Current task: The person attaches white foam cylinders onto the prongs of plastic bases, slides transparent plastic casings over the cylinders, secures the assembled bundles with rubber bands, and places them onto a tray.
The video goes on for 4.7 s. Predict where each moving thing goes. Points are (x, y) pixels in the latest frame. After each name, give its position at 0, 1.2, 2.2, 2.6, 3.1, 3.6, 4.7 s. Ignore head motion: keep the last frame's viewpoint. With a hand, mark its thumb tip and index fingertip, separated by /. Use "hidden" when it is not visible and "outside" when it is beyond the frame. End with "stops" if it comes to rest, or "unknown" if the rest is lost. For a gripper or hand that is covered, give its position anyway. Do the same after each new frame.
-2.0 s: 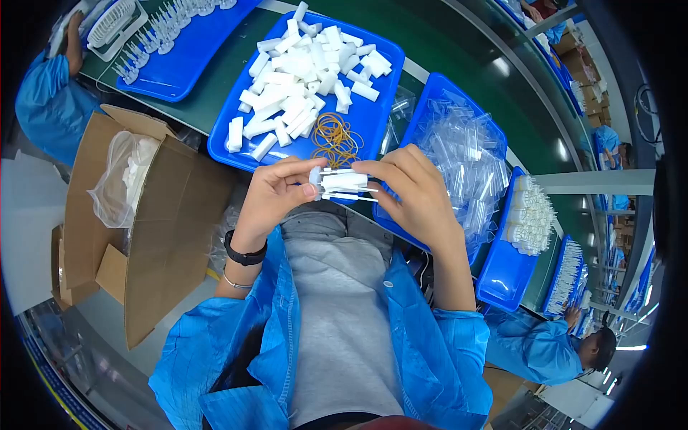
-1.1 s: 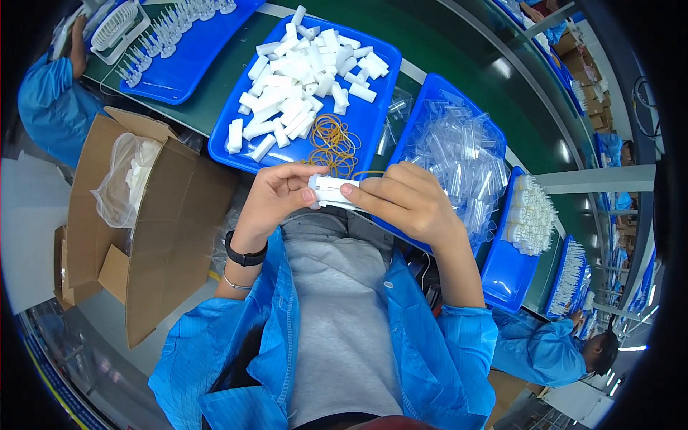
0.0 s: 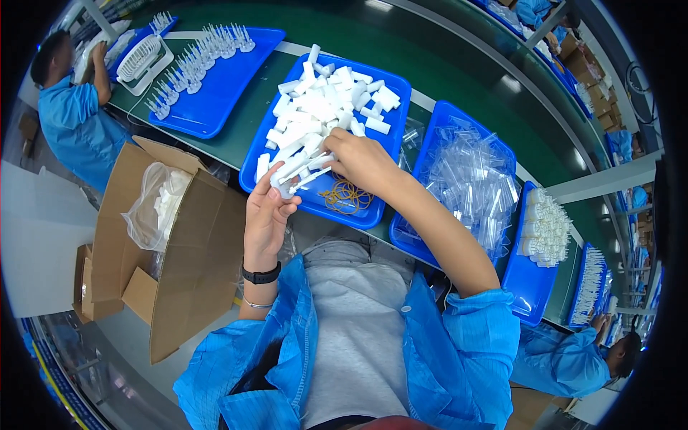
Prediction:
pronged plastic base: (292, 177) (311, 183) (320, 190) (332, 187) (328, 183) (277, 175) (284, 177)
white foam cylinder: (320, 161) (344, 171) (346, 178) (348, 184) (336, 181) hidden hidden
left hand: (274, 186)/(280, 162) (294, 190)/(299, 169) (295, 190)/(310, 180) (317, 193)/(320, 179) (324, 201)/(318, 172) (266, 183)/(265, 169) (272, 184)/(274, 169)
right hand: (332, 164)/(328, 151) (361, 163)/(354, 155) (366, 177)/(359, 169) (363, 177)/(359, 171) (352, 178)/(349, 174) (339, 165)/(328, 152) (340, 169)/(344, 160)

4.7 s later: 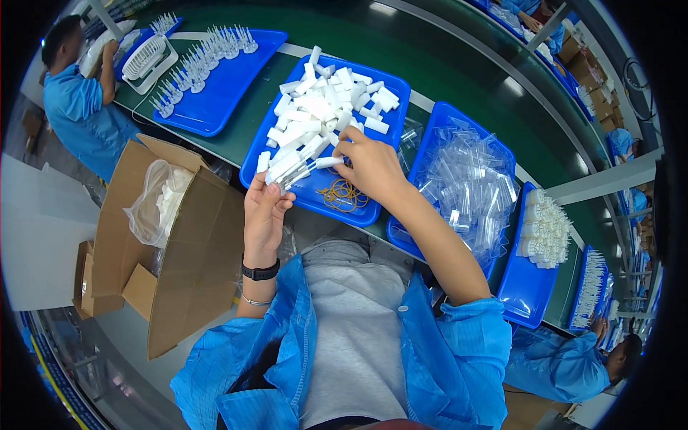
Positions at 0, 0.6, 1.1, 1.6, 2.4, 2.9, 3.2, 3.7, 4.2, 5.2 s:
pronged plastic base: (284, 174) (299, 179) (306, 181) (310, 181) (314, 179) (320, 181) (319, 179) (326, 186) (321, 188) (319, 176)
white foam cylinder: (329, 162) (349, 165) (344, 172) (346, 171) (347, 171) (350, 173) (352, 173) (340, 186) (328, 189) hidden
left hand: (272, 180)/(274, 167) (286, 187)/(284, 171) (297, 189)/(296, 174) (301, 189)/(299, 175) (311, 193)/(299, 173) (317, 194)/(309, 176) (315, 190)/(309, 178) (322, 198)/(314, 182) (317, 196)/(315, 184) (316, 195)/(305, 166)
right hand: (339, 168)/(343, 159) (363, 171)/(359, 158) (358, 162)/(351, 157) (359, 162)/(354, 157) (359, 163)/(356, 157) (364, 167)/(360, 159) (371, 166)/(365, 161) (357, 180)/(354, 173) (343, 184)/(346, 177) (355, 150)/(350, 147)

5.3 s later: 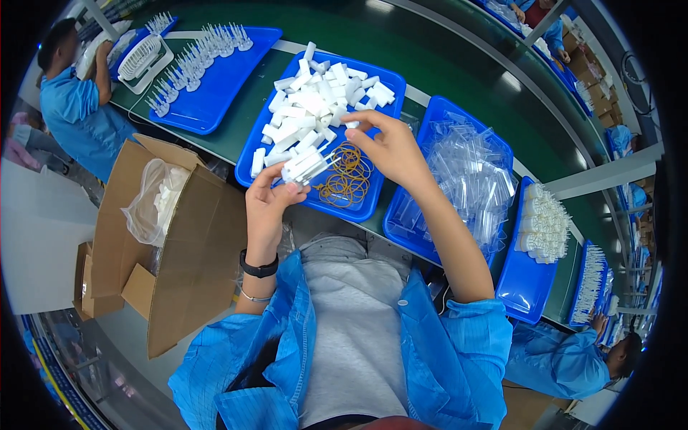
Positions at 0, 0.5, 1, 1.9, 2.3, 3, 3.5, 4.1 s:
pronged plastic base: (302, 169) (289, 168) (298, 167) (311, 174) (306, 170) (278, 168) (303, 176) (318, 181)
white foam cylinder: hidden (327, 125) (332, 144) (322, 169) (309, 165) hidden hidden hidden
white foam cylinder: hidden hidden hidden hidden hidden (331, 132) (342, 158) (354, 178)
yellow rubber band: (376, 185) (376, 184) (376, 182) hidden hidden hidden (391, 181) hidden
left hand: (297, 184)/(289, 162) (272, 178)/(273, 162) (282, 179)/(282, 162) (295, 184)/(291, 172) (302, 187)/(291, 161) (262, 178)/(264, 168) (283, 182)/(287, 167) (302, 186)/(304, 171)
right hand: (348, 137)/(343, 125) (330, 129)/(333, 120) (345, 137)/(343, 136) (342, 164)/(336, 155) (326, 156)/(324, 148) (340, 136)/(344, 129) (357, 154)/(352, 147) (369, 171)/(363, 163)

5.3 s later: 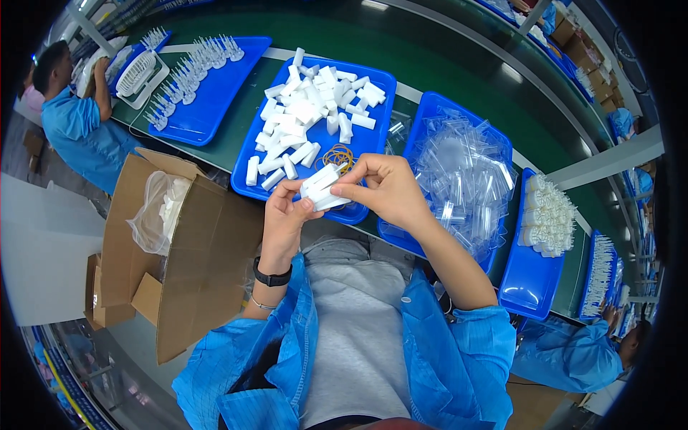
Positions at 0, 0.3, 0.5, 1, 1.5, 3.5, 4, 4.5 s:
pronged plastic base: (320, 190) (329, 189) (306, 179) (316, 182) (313, 167) (396, 197) (398, 195) (397, 204)
left hand: (310, 197)/(309, 184) (308, 195)/(313, 179) (284, 192)/(289, 167) (301, 190)/(302, 165) (297, 176)/(299, 154) (397, 213)/(396, 186) (403, 209)/(402, 187) (395, 207)/(394, 190)
right hand: (338, 188)/(343, 184) (373, 179)/(369, 164) (460, 175)/(460, 155) (430, 203)/(421, 185) (439, 208)/(437, 173) (425, 204)/(434, 175) (424, 204)/(431, 180) (433, 207)/(438, 184)

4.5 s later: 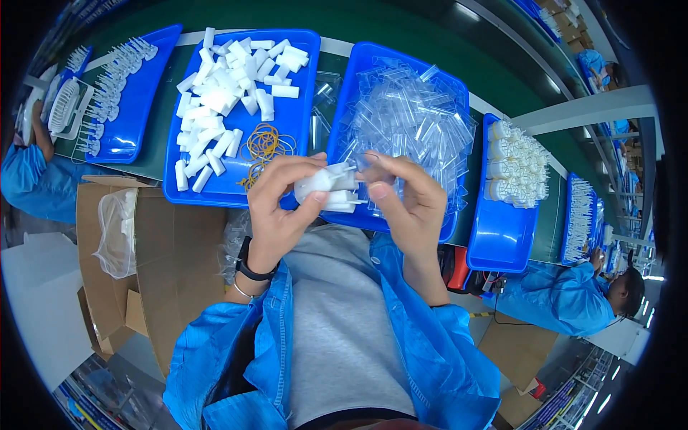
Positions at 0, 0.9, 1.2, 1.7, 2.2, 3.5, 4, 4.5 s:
pronged plastic base: (325, 188) (332, 192) (331, 192) (332, 196) (333, 195) (328, 191) (325, 196) (342, 203)
transparent plastic casing: (377, 176) (381, 193) (373, 192) (378, 199) (376, 200) (371, 192) (334, 193) (352, 200)
left hand: (324, 191)/(318, 173) (333, 198)/(332, 176) (331, 198)/(330, 176) (334, 201)/(332, 181) (336, 203)/(335, 183) (339, 198)/(335, 184) (292, 191)/(312, 166) (316, 201)/(330, 177)
right hand: (366, 188)/(367, 159) (359, 210)/(382, 175) (361, 216)/(365, 169) (375, 213)/(380, 186) (376, 219)/(381, 193) (378, 203)/(383, 175) (370, 209)/(378, 180) (356, 215)/(362, 188)

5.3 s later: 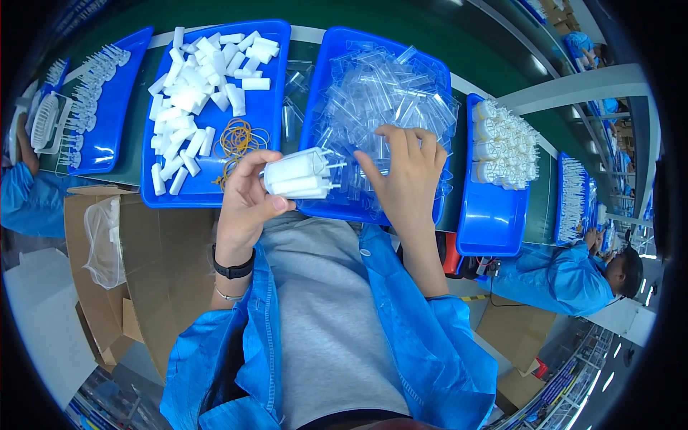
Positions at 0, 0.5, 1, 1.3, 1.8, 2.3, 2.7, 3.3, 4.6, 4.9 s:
pronged plastic base: (294, 175) (300, 183) (300, 184) (301, 187) (307, 186) (305, 186) (300, 186) (297, 184) stops
transparent plastic casing: (295, 169) (304, 170) (304, 170) (305, 174) (309, 172) (308, 169) (304, 170) (300, 168) stops
transparent plastic casing: (362, 183) (360, 177) (364, 187) (371, 213) (374, 213) (372, 214) (372, 202) (360, 192) (346, 188) (343, 194)
left hand: (286, 198)/(278, 154) (290, 197)/(286, 160) (294, 195)/(285, 160) (300, 201)/(284, 164) (316, 210)/(300, 183) (319, 209)/(317, 182) (316, 208)/(309, 186) (313, 207)/(302, 183) stops
right hand: (367, 158)/(384, 132) (367, 196)/(365, 178) (364, 210)/(385, 185) (335, 214)/(352, 190) (331, 200)/(340, 192) (329, 203)/(337, 195) (328, 222)/(338, 185) (360, 205)/(360, 186) (336, 207)/(348, 175) (346, 208)/(350, 181)

